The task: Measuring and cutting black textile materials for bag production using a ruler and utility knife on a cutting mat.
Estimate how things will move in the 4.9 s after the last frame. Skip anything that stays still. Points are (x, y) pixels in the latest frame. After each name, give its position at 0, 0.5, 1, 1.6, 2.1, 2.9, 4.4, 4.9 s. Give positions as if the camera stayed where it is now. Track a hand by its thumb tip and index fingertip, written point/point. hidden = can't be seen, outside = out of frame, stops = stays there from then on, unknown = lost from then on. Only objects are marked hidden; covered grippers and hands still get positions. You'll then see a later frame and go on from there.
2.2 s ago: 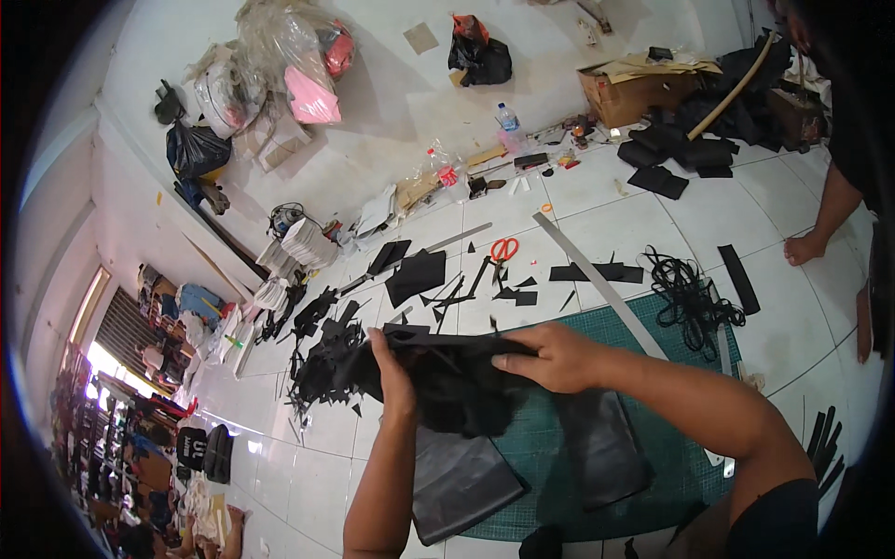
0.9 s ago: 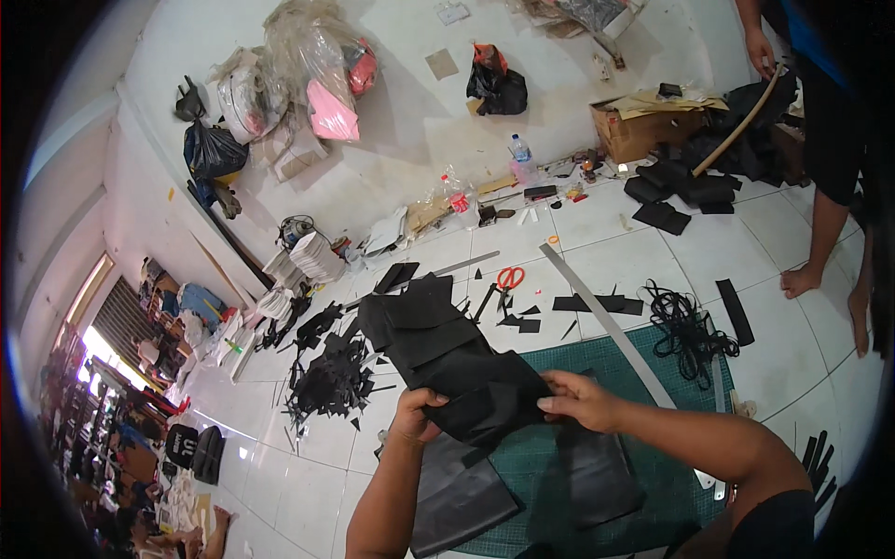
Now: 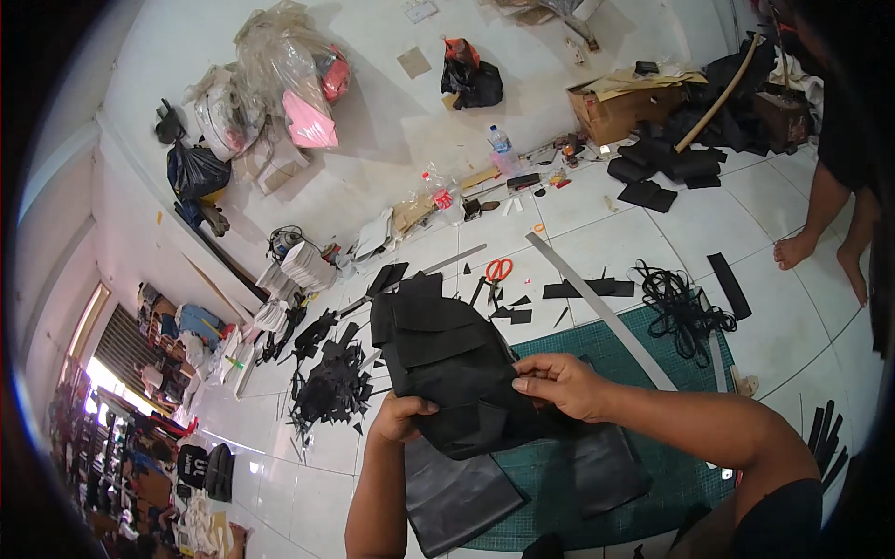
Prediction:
black fabric bag with pockets: (447, 370) (449, 374) (449, 374) (447, 370) (444, 370) (444, 368) hidden (864, 316)
folded black vinyl sheet: (604, 461) (604, 461) (604, 461) (604, 461) (604, 461) (604, 461) (595, 432) (583, 444)
left hand: (429, 407)/(442, 374) (417, 408)/(435, 373) (412, 410)/(434, 372) (415, 409)/(434, 372) (417, 406)/(432, 370) (411, 405)/(429, 365) (544, 384)/(540, 369) (540, 389)/(537, 370)
right hand: (516, 383)/(506, 376) (518, 395)/(502, 367) (517, 400)/(502, 369) (507, 394)/(503, 386) (506, 397)/(497, 370) (506, 402)/(496, 363) unknown

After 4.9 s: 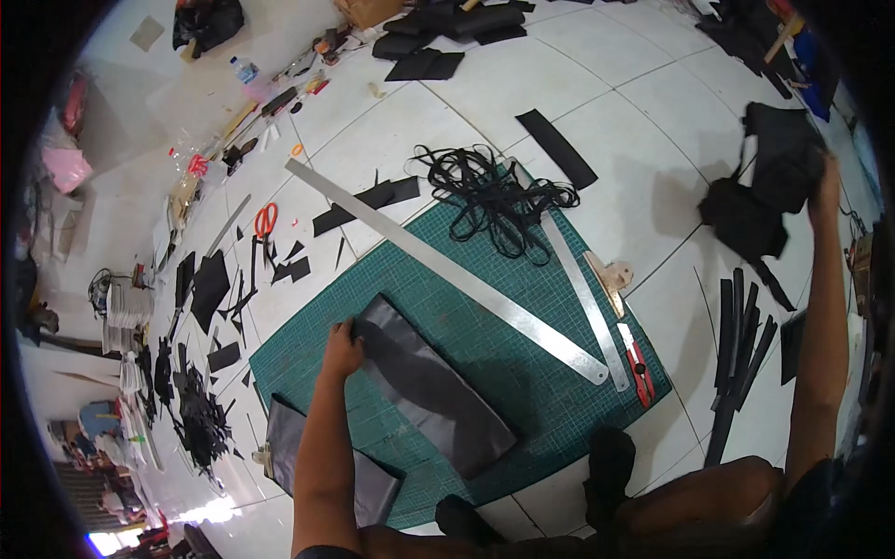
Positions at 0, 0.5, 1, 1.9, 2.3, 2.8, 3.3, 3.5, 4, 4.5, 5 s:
black fabric bag with pockets: (769, 179) (661, 199) stops
folded black vinyl sheet: (431, 389) (428, 383) (423, 393) (489, 352) (696, 191) (680, 216) stops
black vinyl sheets with metal clip: (352, 478) (352, 478) (352, 478) (352, 478) (352, 478) (327, 463) stops
left hand: (358, 341)/(347, 319) (348, 344)/(340, 337) (338, 422)/(332, 408) (468, 452)/(477, 420) (347, 438)/(337, 416) (402, 498)/(379, 467) (403, 491)/(389, 465) (404, 494)/(389, 467) (391, 498)/(387, 479) (401, 497)/(385, 480) (401, 495)/(386, 478)
right hand: (815, 153)/(805, 145) (684, 263)/(686, 226) (458, 385)/(461, 350) (523, 354)/(521, 341) (731, 208)/(719, 201) (712, 236)/(713, 219) (675, 231)/(676, 212) (524, 377)/(528, 359) (395, 481)/(408, 478) (391, 477)/(410, 466) (392, 459)/(405, 453)

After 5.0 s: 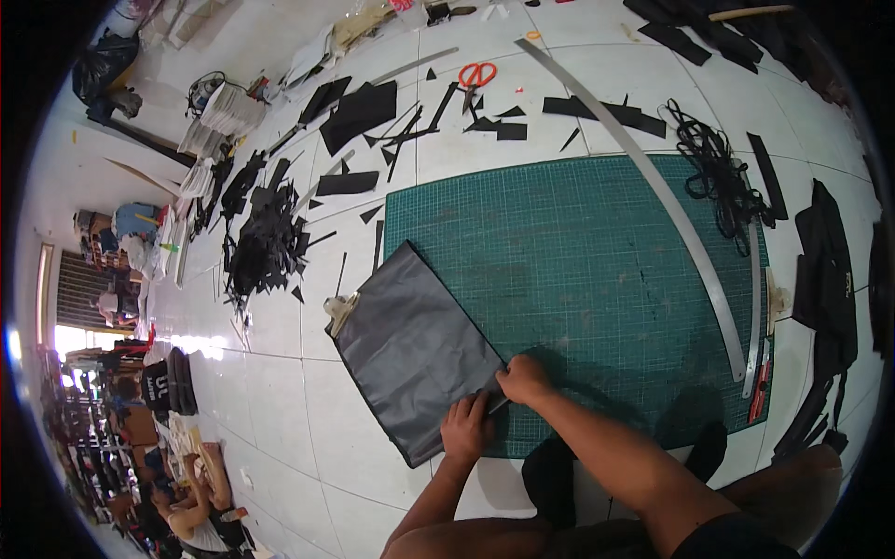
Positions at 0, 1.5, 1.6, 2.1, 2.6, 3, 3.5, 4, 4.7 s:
black vinyl sheets with metal clip: (415, 349) (608, 299) (609, 301) (608, 280) (576, 233) (603, 274) (585, 289) (566, 303) (569, 302)
left hand: (488, 418)/(485, 392) (556, 372)/(538, 335) (556, 370)/(541, 326) (526, 346)/(508, 309) (482, 334)/(473, 297) (528, 355)/(504, 302) unknown
right hand: (495, 374)/(509, 374) (807, 406)/(814, 391) (814, 403)/(821, 393) (755, 348)/(757, 345) (772, 348)/(770, 347) (764, 340)/(764, 340) (770, 332)/(768, 332) (811, 337)/(812, 337) (741, 337)/(749, 326)

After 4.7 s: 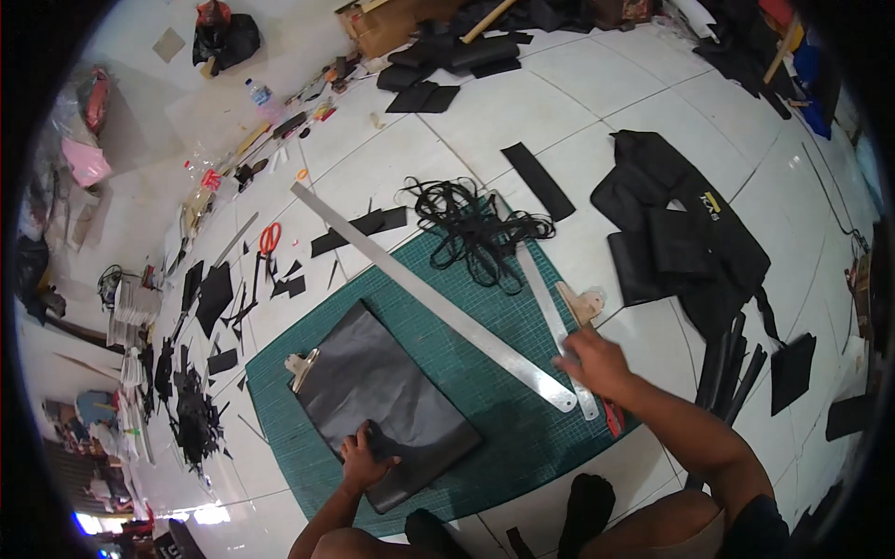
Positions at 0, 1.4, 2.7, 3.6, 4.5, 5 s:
black vinyl sheets with metal clip: (385, 405) (366, 403) (385, 401) stops
short steel ruler: (550, 310) (494, 417) (413, 454) (412, 442) (305, 309) (684, 256)
left hand: (397, 462)/(364, 422) (436, 459)/(431, 428) (368, 501)/(355, 489) (361, 489)/(353, 481) (306, 445)/(308, 441) (503, 479)/(504, 451)
right hand: (560, 363)/(570, 345) (496, 428)/(508, 418) (588, 418)/(604, 394) (678, 335)/(684, 341) (514, 456)/(515, 441) (654, 290)/(654, 288)

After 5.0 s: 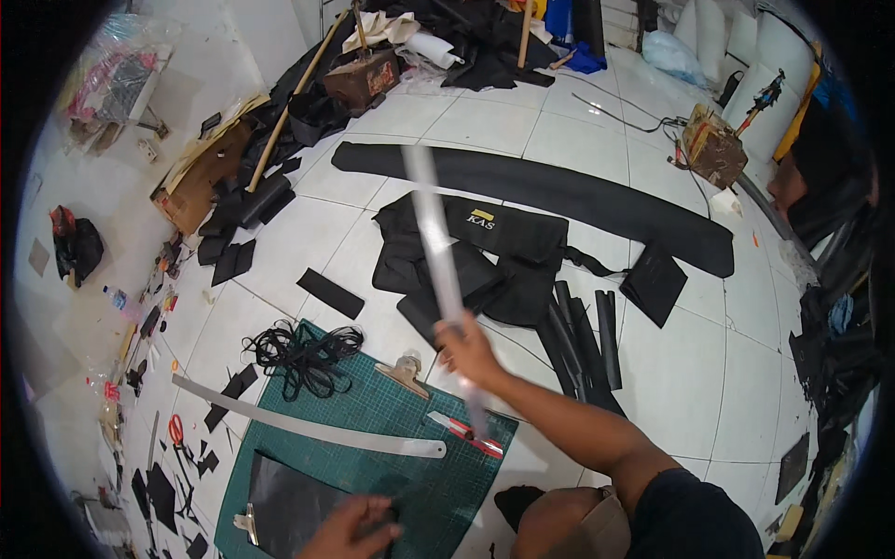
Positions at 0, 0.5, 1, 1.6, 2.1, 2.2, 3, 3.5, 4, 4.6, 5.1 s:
black fabric bag with pockets: (475, 238) (475, 238) (475, 238) (475, 238) (475, 238) (475, 238) (475, 238) (475, 238) (489, 213) (380, 292) (394, 328)
short steel ruler: (446, 286) (453, 316) (472, 307) (598, 291) (592, 296) (592, 297) (608, 282) (564, 252) (556, 173) (381, 369) (477, 338)
left hand: (390, 530)/(384, 510) outside outside/(287, 554) outside outside outside outside outside outside/(303, 554) (388, 382)/(397, 354) (398, 385)/(405, 379)
right hand: (436, 329)/(442, 326) (437, 326)/(455, 319) (480, 318)/(479, 313) (607, 291)/(616, 304) (595, 293)/(609, 303) (592, 294)/(608, 303) (613, 288)/(624, 300) (548, 263)/(558, 275) (539, 185)/(542, 184) (391, 373)/(387, 359) (519, 374)/(525, 375)

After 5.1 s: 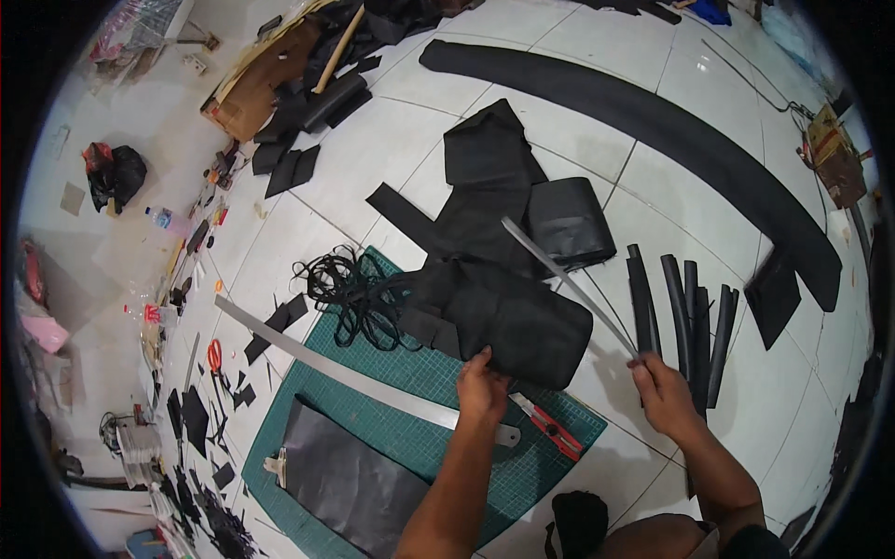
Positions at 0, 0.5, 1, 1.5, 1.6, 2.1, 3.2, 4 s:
short steel ruler: (594, 310) (602, 382) (605, 368) stops
right hand: (633, 372)/(636, 372) (616, 402)/(632, 386) (624, 390)/(637, 374) (616, 391)/(631, 370) (614, 390)/(629, 370) stops

